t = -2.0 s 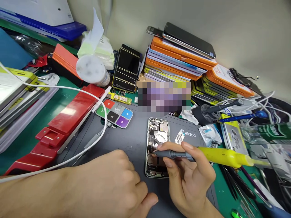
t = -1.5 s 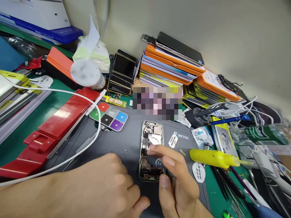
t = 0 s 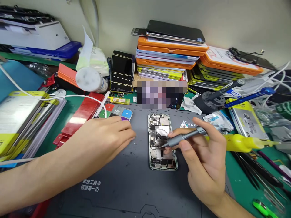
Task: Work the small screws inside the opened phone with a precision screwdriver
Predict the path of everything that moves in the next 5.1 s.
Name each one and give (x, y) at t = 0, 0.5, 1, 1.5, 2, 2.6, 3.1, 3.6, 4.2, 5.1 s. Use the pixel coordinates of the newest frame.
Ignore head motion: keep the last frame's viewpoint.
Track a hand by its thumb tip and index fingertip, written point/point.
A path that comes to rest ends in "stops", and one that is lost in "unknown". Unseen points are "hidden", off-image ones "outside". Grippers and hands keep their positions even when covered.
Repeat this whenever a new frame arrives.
gray precision screwdriver: (182, 139) (179, 137) (179, 138) (181, 140) (182, 141) (185, 141) (181, 148) (177, 149) (169, 146) (172, 142)
left hand: (125, 134)/(132, 137) (122, 138)/(130, 139) (130, 136)/(131, 138) (130, 139)/(130, 139) (131, 134)/(132, 137) (155, 192)/(154, 177) (149, 188)/(159, 167) (141, 185)/(157, 169) (142, 185)/(157, 168) (151, 162)/(142, 159)
right hand: (184, 141)/(196, 120) (181, 140)/(194, 119) (180, 140)/(191, 121) (180, 142)/(190, 122) (182, 144)/(192, 124) (183, 145)/(203, 122) (178, 155)/(196, 134) (170, 155)/(187, 137) (165, 152)/(172, 135) (169, 147)/(184, 124)

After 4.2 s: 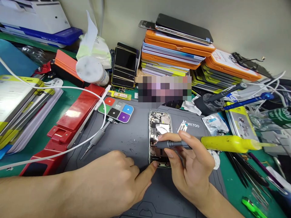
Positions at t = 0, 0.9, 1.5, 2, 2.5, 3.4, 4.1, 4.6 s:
gray precision screwdriver: (173, 144) (176, 140) (180, 150) (187, 136) (187, 136) (192, 142) (191, 154) (188, 145)
left hand: (141, 182)/(157, 165) (154, 159)/(143, 155) (147, 152)/(144, 156) (129, 129)/(136, 136) (130, 127)/(139, 135) (145, 182)/(160, 163) (143, 195)/(162, 168) (138, 203)/(160, 169)
right hand: (166, 150)/(179, 133) (171, 145)/(191, 123) (174, 154)/(197, 133) (183, 138)/(203, 120) (186, 138)/(203, 118) (187, 140)/(210, 120) (184, 156)/(213, 137) (188, 147)/(204, 125)

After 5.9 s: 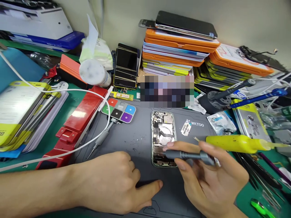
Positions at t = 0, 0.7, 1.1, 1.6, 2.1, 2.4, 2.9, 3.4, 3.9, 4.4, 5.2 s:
gray precision screwdriver: (186, 156) (168, 154) (196, 143) (183, 147) (181, 144) (182, 144) (181, 145) (181, 145) (180, 147) stops
left hand: (146, 202)/(160, 180) (140, 197)/(151, 187) (154, 167)/(149, 172) (153, 164)/(162, 169) (152, 159)/(162, 167) (151, 160)/(162, 169) (154, 160)/(164, 165) (152, 161)/(161, 171) (152, 162)/(163, 170) (155, 167)/(164, 176) (155, 171)/(167, 174)
right hand: (175, 157)/(197, 143) (165, 157)/(165, 154) (205, 140)/(211, 122) (188, 147)/(196, 124) (185, 144)/(192, 121) (186, 145)/(192, 121) (186, 145)/(193, 121) (184, 146)/(189, 122) (183, 146)/(188, 124) (183, 144)/(185, 122) (184, 145)/(183, 123)

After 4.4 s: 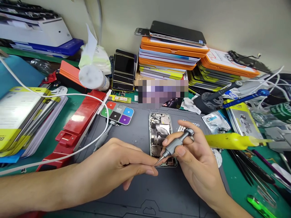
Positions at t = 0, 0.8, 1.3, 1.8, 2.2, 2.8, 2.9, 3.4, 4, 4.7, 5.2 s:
gray precision screwdriver: (175, 145) (175, 147) (197, 142) (181, 155) (179, 157) (168, 156) (167, 157) (170, 156) (168, 158) (189, 143) (170, 145)
left hand: (153, 166)/(162, 174) (153, 170)/(165, 172) (149, 167)/(157, 157) (146, 166)/(148, 164) (144, 166)/(149, 164) (141, 166)/(146, 167) (141, 166)/(146, 167) (141, 165)/(149, 164) (142, 166)/(146, 167) (144, 150)/(148, 150) (133, 132)/(132, 141)
right hand: (178, 142)/(179, 122) (180, 143)/(178, 123) (194, 144)/(216, 125) (176, 157)/(191, 140) (173, 160)/(185, 143) (182, 174)/(181, 149) (180, 175)/(179, 152) (183, 165)/(180, 146) (183, 166)/(179, 149) (192, 146)/(201, 124) (172, 149)/(175, 138)

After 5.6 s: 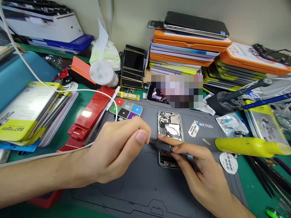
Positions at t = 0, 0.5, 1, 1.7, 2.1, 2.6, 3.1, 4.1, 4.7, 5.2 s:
gray precision screwdriver: (167, 147) (195, 140) (190, 142) (187, 141) (187, 142) (187, 142) (195, 163) (176, 166) (179, 170) (180, 170)
left hand: (146, 129)/(145, 144) (158, 152)/(168, 139) (157, 156)/(168, 153) (158, 159)/(168, 159) (156, 159)/(171, 160) (157, 161)/(173, 156) (150, 140)/(158, 143) (150, 142)/(161, 145) (151, 137)/(158, 138) (140, 119)/(141, 122)
right hand: (175, 153)/(173, 150) (206, 140)/(207, 120) (191, 144)/(198, 121) (190, 140)/(194, 119) (192, 142)/(194, 118) (195, 141)/(194, 119) (184, 160)/(203, 142) (178, 177)/(165, 170) (188, 174)/(182, 171) (183, 169)/(181, 170)

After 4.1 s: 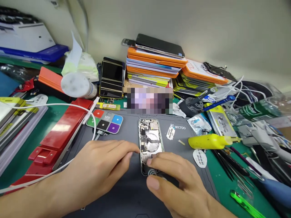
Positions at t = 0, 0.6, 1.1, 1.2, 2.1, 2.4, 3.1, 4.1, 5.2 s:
gray precision screwdriver: (152, 171) (153, 175) (154, 174) (153, 176) (153, 172) (157, 176) (174, 152) (163, 150) (159, 151)
left hand: (129, 151)/(140, 152) (129, 146)/(137, 146) (119, 129)/(120, 132) (117, 131)/(119, 135) (124, 138)/(122, 143) (140, 166)/(121, 191) (139, 171)/(138, 171) (136, 171)/(143, 173) (137, 172)/(143, 177)
right hand: (154, 182)/(140, 178) (163, 176)/(151, 176) (160, 172)/(150, 176) (161, 171)/(154, 175) (160, 172)/(149, 173) (158, 170)/(150, 169) (182, 152)/(185, 129) (169, 152)/(171, 130) (166, 150)/(165, 128)

